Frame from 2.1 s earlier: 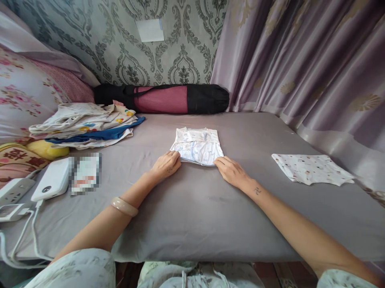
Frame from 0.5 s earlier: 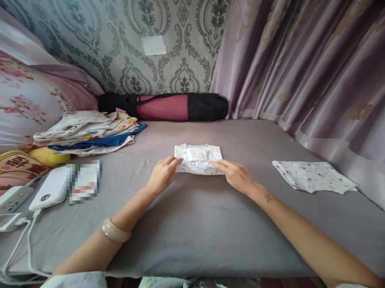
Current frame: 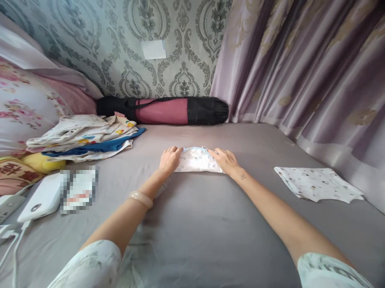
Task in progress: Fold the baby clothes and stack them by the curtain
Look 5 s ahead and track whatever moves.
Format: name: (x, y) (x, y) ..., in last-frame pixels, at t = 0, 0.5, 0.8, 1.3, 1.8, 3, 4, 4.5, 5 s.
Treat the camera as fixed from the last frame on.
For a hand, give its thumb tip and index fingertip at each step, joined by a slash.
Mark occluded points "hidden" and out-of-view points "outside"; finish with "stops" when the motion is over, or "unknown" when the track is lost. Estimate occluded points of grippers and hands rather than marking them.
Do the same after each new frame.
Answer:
left hand: (176, 155)/(183, 151) (178, 151)/(179, 150) (177, 150)/(176, 150) (173, 148)/(174, 148) (193, 160)/(192, 154) (180, 158)/(179, 151) (189, 159)/(185, 152) (197, 161)/(194, 153) (192, 159)/(192, 153)
right hand: (218, 157)/(207, 152) (217, 153)/(211, 149) (218, 151)/(216, 148) (221, 149)/(219, 152) (196, 162)/(193, 154) (212, 159)/(212, 151) (209, 161)/(211, 152) (201, 159)/(200, 152) (200, 159)/(199, 152)

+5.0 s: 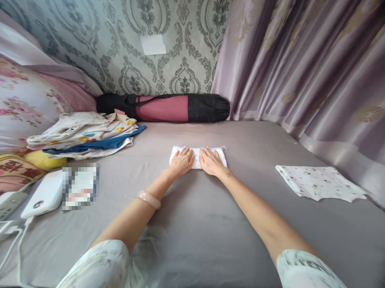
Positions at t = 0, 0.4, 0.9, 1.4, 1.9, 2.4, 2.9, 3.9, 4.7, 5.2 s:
left hand: (192, 157)/(192, 151) (189, 156)/(187, 150) (193, 157)/(192, 150) (194, 157)/(193, 151) (193, 156)/(191, 150) (187, 154)/(185, 147) (181, 150)/(183, 147) (181, 147)/(183, 145) (174, 153)/(181, 152) (168, 173)/(180, 171)
right hand: (200, 157)/(199, 150) (192, 158)/(190, 151) (197, 157)/(194, 149) (197, 158)/(194, 150) unknown

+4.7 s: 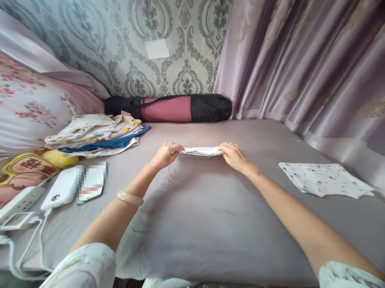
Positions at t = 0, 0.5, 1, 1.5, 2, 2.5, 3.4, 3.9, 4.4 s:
white baby top with blue trim: (202, 151) (199, 158) stops
left hand: (178, 151)/(185, 151) (172, 170)/(184, 169) (195, 154)/(195, 145) (198, 158)/(196, 150) (194, 155)/(192, 148) (192, 157)/(189, 150) (178, 159)/(173, 149) (168, 157)/(171, 149) (169, 155)/(171, 149)
right hand: (226, 153)/(217, 153) (228, 167)/(217, 167) (206, 155)/(202, 146) (201, 159)/(199, 150) (206, 155)/(207, 146) (208, 156)/(209, 149) (196, 155)/(197, 148) (185, 156)/(187, 149) (176, 155)/(178, 147)

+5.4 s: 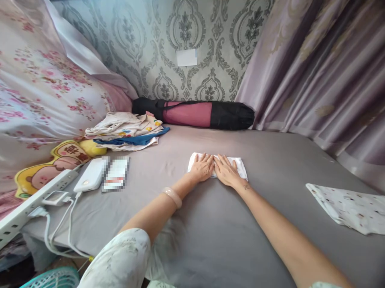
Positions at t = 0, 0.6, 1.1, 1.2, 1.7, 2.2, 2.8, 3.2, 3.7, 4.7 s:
white baby top with blue trim: (217, 166) (217, 166) (217, 166) (217, 166) (217, 166) (213, 168) (220, 168) (276, 179) (359, 202) (373, 210)
left hand: (213, 164)/(213, 157) (212, 165)/(213, 158) (204, 165)/(204, 157) (204, 165)/(204, 157) (193, 157)/(188, 159) unknown
right hand: (216, 165)/(214, 157) (217, 164)/(216, 156) (229, 167)/(228, 160) (229, 167)/(228, 160) (250, 163)/(247, 168) (238, 170)/(240, 169) (244, 170)/(246, 172) (305, 182)/(309, 185) outside outside

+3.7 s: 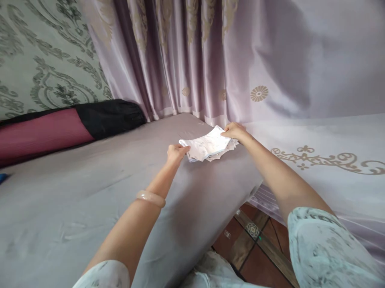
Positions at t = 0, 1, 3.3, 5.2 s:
white baby top with blue trim: (208, 145) (217, 143) hidden hidden
left hand: (189, 147)/(186, 152) (205, 150)/(203, 155) (123, 178)/(122, 178) unknown
right hand: (221, 135)/(224, 134) (232, 131)/(233, 130) (149, 160)/(157, 167) (110, 186)/(121, 189)

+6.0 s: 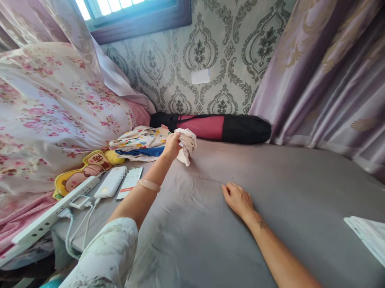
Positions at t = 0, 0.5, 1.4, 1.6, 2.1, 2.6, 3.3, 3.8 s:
pale pink long-sleeved baby shirt: (186, 144) (219, 170) (233, 168) (234, 168) (230, 203) (227, 201) (228, 194) (238, 203)
left hand: (182, 131)/(180, 134) (225, 155)/(220, 161) (221, 177)/(230, 171) (212, 166)/(217, 162) (220, 178)/(221, 168) (211, 177)/(210, 175) (206, 166)/(204, 166) (186, 155)/(185, 152)
right hand: (224, 187)/(227, 195) (229, 179)/(228, 174) (253, 169)/(250, 171) (271, 167)/(270, 170) (262, 172)/(265, 176) (230, 207)/(245, 211) (247, 193)/(253, 196) (304, 178)/(303, 175)

